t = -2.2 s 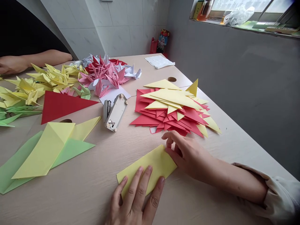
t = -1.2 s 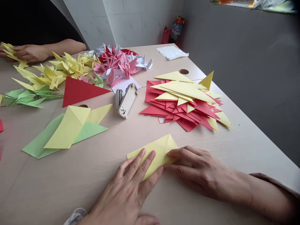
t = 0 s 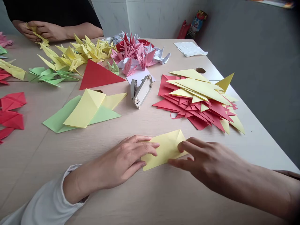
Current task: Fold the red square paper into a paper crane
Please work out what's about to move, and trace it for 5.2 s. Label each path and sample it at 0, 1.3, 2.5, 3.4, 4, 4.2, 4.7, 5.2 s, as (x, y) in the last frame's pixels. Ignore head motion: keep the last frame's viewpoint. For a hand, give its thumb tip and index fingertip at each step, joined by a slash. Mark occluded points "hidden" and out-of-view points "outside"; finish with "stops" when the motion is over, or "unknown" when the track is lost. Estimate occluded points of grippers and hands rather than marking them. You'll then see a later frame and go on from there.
yellow folded origami paper: (163, 149) (161, 135) (158, 132) stops
left hand: (143, 159)/(158, 154) (136, 146)/(151, 146) (181, 197)/(170, 151) (180, 195)/(171, 149) (177, 199)/(171, 151) (176, 201)/(171, 151) (156, 198)/(153, 157) (175, 201)/(168, 153)
right hand: (189, 162)/(171, 163) (162, 154)/(158, 143) (165, 135)/(167, 139) (163, 134)/(166, 139) stops

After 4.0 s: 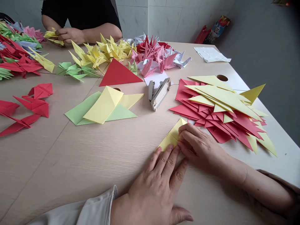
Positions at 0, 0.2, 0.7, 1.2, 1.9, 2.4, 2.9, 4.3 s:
yellow folded origami paper: (175, 137) (176, 138) (176, 138) (175, 138) (177, 136) (180, 133) (179, 134) (182, 143)
left hand: (194, 218)/(188, 161) (194, 220)/(189, 161) (168, 211)/(169, 165) (191, 220)/(185, 163) outside/(178, 155) (163, 152)/(165, 156) (149, 138)/(156, 142) (160, 153)/(169, 147)
right hand: (181, 141)/(183, 147) (181, 141)/(183, 147) (182, 141)/(182, 146) (181, 141)/(182, 146) (182, 140)/(182, 145) (184, 152)/(172, 154) (179, 148)/(160, 152) (200, 136)/(196, 127)

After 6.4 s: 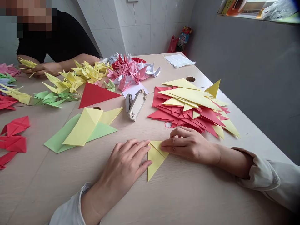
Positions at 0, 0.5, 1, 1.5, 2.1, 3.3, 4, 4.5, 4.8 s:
left hand: (148, 159)/(152, 148) (148, 157)/(152, 148) (148, 158)/(153, 147) (149, 159)/(153, 148) (151, 161)/(153, 147) (152, 162)/(158, 148) (152, 163)/(161, 150) (152, 163)/(162, 150) (149, 162)/(160, 152)
right hand: (171, 149)/(162, 149) (172, 150)/(163, 149) (172, 151)/(165, 152) (173, 152)/(164, 152) (166, 151)/(158, 149) (172, 153)/(161, 150) (178, 152)/(167, 153) (176, 159)/(166, 155) (167, 146)/(158, 147)

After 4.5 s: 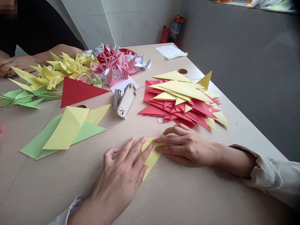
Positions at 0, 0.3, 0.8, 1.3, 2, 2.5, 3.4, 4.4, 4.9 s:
yellow folded origami paper: (150, 154) (150, 154) (151, 152) (152, 152) (145, 162) (133, 137) (131, 133) (149, 140) (158, 146)
left hand: (144, 161)/(154, 147) (141, 161)/(153, 149) (143, 161)/(154, 149) (135, 163)/(156, 152) (137, 148)/(136, 155) (120, 130)/(122, 136) (117, 128)/(120, 131) (131, 140)/(135, 131) (139, 155)/(142, 145)
right hand: (169, 156)/(158, 152) (159, 143)/(150, 144) (176, 141)/(165, 141) (171, 139)/(167, 133) (144, 148)/(146, 149) (172, 86)/(177, 92) (136, 146)/(136, 135) (136, 141)/(141, 141) (138, 148)/(141, 147)

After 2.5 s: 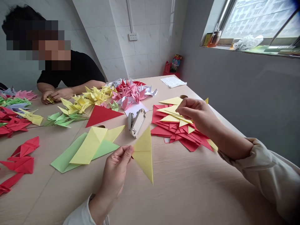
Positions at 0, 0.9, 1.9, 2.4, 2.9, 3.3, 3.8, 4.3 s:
yellow folded origami paper: (145, 154) (145, 150) (159, 157) (166, 162) (149, 150) (139, 147) (143, 153) (147, 156)
left hand: (135, 147)/(136, 153) (134, 146)/(135, 148) (144, 156)/(147, 149) (151, 170)/(154, 160) (141, 152)/(141, 147) (139, 148)/(138, 142) (143, 153)/(142, 145) (148, 157)/(145, 151)
right hand: (175, 114)/(179, 118) (150, 160)/(148, 152) (149, 158)/(152, 158) (151, 163)/(152, 163) (150, 162)/(153, 170) (152, 146)/(150, 142) (154, 156)/(146, 140) (148, 155)/(155, 157)

